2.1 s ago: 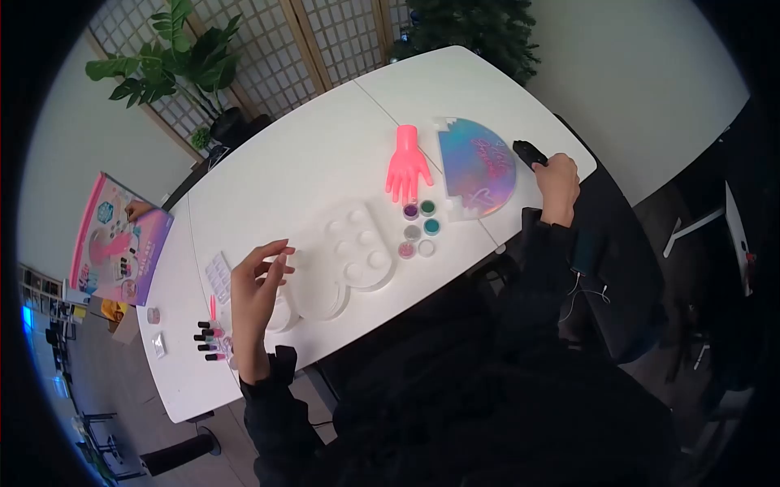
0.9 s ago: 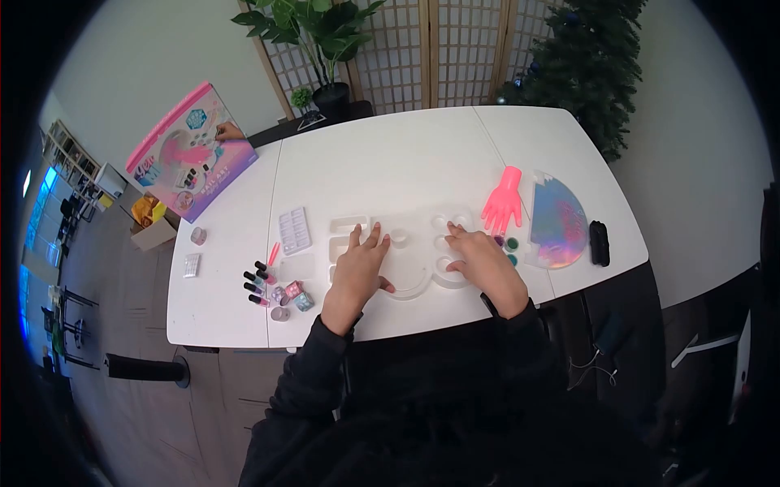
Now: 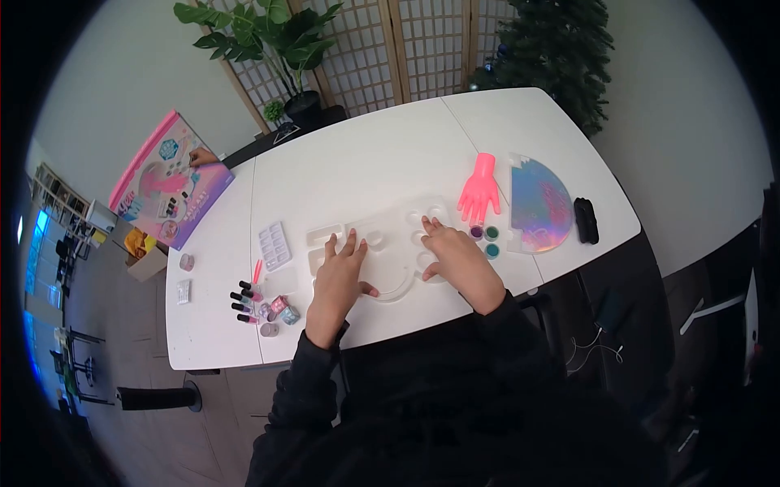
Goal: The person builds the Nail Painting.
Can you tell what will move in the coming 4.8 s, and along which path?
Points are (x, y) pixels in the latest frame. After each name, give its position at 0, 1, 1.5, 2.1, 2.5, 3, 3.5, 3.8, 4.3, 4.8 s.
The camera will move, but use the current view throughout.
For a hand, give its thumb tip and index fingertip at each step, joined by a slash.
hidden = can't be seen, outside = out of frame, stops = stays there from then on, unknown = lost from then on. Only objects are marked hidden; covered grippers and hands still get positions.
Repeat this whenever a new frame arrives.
holographic semicircular panel: (540, 205) (540, 205) (539, 199) (532, 194) (532, 191) (534, 191) (538, 163) (418, 161) (373, 183) (382, 183)
right hand: (430, 268)/(434, 245) (512, 209)/(530, 193) (523, 221)/(563, 205) (525, 221)/(568, 195) (519, 211)/(566, 194) (516, 220)/(572, 193) (573, 188)/(574, 152) (483, 161)/(466, 140) (425, 172)/(412, 155) (435, 219)/(442, 159)

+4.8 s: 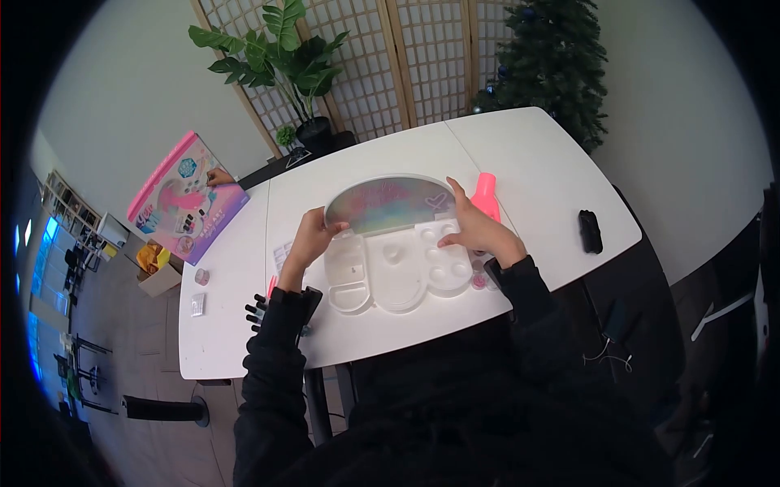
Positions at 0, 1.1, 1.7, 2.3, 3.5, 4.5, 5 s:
left hand: (347, 222)/(345, 216) (344, 233)/(339, 236) (342, 226)/(331, 197) (367, 231)/(376, 181) (390, 303)/(392, 261) (374, 283)/(373, 257) (376, 285)/(377, 259)
right hand: (439, 236)/(445, 180) (442, 256)/(447, 200) (445, 258)/(447, 192) (441, 253)/(433, 193) (498, 251)/(499, 222) (485, 254)/(481, 235) (486, 247)/(489, 242)

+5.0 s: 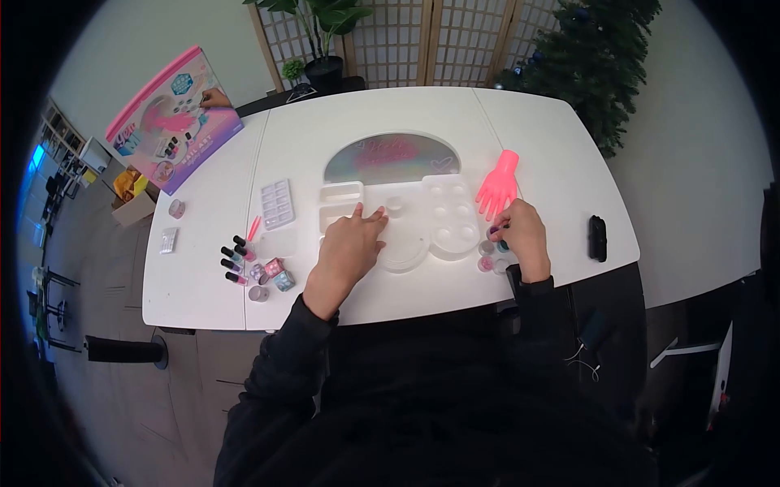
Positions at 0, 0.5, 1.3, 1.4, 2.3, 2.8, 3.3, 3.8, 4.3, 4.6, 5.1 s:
clear case of artificial nails: (278, 203) (278, 203) (278, 203) (278, 203) (278, 203) (285, 210) (289, 201) (339, 174) (337, 183) stops
left hand: (375, 244)/(381, 216) (376, 242)/(382, 220) (369, 242)/(374, 224) (377, 239)/(384, 219) (372, 254)/(382, 228) (282, 217)/(278, 178) (271, 186)/(274, 168) (312, 160)/(318, 147) (318, 164)/(316, 159) (274, 164)/(270, 154) (267, 229)/(257, 219)
right hand: (498, 227)/(502, 222) (501, 224)/(500, 226) (495, 224)/(499, 226) (497, 225)/(500, 226) (497, 227)/(500, 224) (503, 223)/(505, 209) (460, 255)/(464, 213) (459, 258)/(458, 217) (462, 255)/(457, 217) stops

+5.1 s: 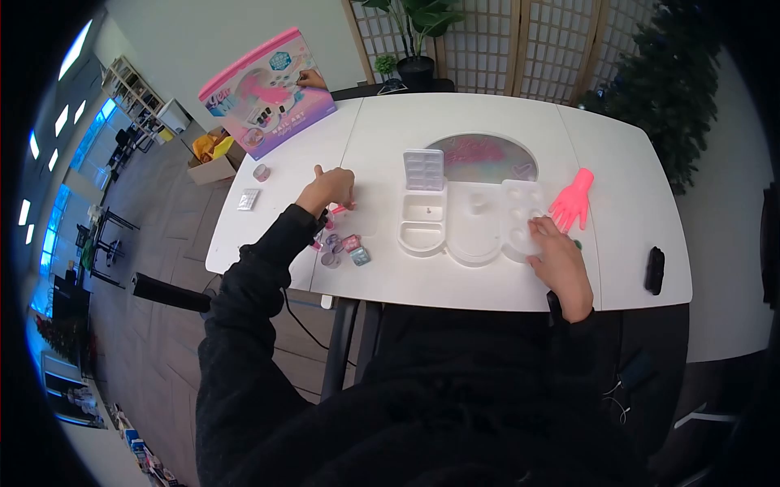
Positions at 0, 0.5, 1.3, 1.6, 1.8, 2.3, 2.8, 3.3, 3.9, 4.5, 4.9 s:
thin pink nail tools: (339, 205) (424, 183) (438, 190) (439, 189) (438, 189) (430, 188) (422, 188) hidden hidden hidden hidden
left hand: (349, 204)/(341, 193) (422, 181)/(419, 175) (426, 184)/(429, 185) (430, 189)/(432, 190) (429, 194)/(431, 191) (421, 210)/(433, 191) (398, 191)/(404, 174) (306, 217)/(305, 199) (411, 176)/(404, 167) (416, 166)/(397, 170) (407, 165)/(382, 173)

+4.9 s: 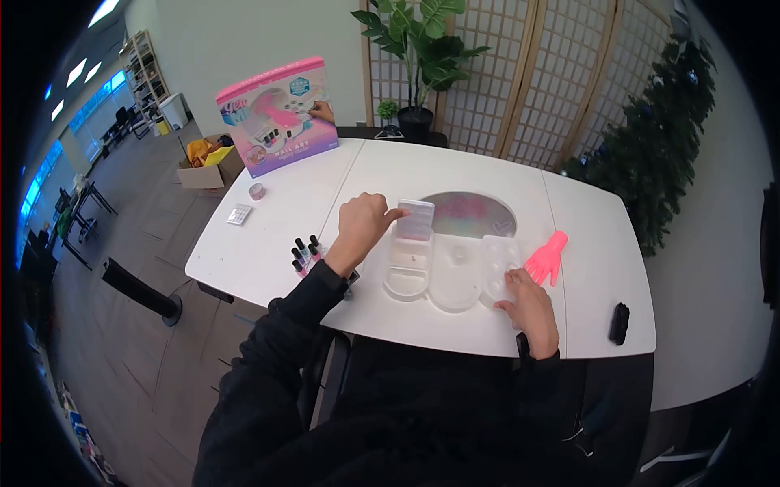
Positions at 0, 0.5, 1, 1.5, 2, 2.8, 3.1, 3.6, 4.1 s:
small round jar of lilac beads: (315, 288) (315, 288) (315, 288) (315, 288) (315, 288) (316, 285) (324, 275) (404, 253) (405, 255)
left hand: (402, 210)/(378, 214) (303, 212)/(297, 206) (295, 247)/(289, 243) (297, 248)/(293, 245) (293, 244)/(289, 240) (320, 290)/(310, 281) (327, 281)/(324, 270) (403, 255)/(406, 243) (365, 258)/(373, 241)

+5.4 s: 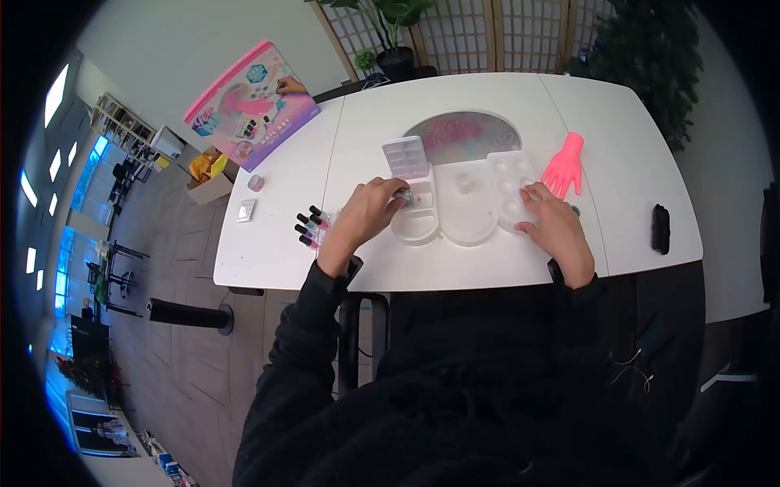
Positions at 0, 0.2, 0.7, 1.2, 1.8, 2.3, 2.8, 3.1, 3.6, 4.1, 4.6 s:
small box of pink decorations: hidden hidden hidden hidden hidden (346, 240) (358, 235) (414, 198) stops
left hand: (399, 199)/(403, 187) (402, 204)/(405, 195) (395, 203)/(400, 200) (399, 204)/(401, 200) (398, 203)/(402, 193) (344, 245)/(346, 227) (361, 238)/(360, 226) (418, 201)/(416, 191) (429, 200)/(423, 193) (411, 203)/(413, 198) (406, 209)/(410, 197)

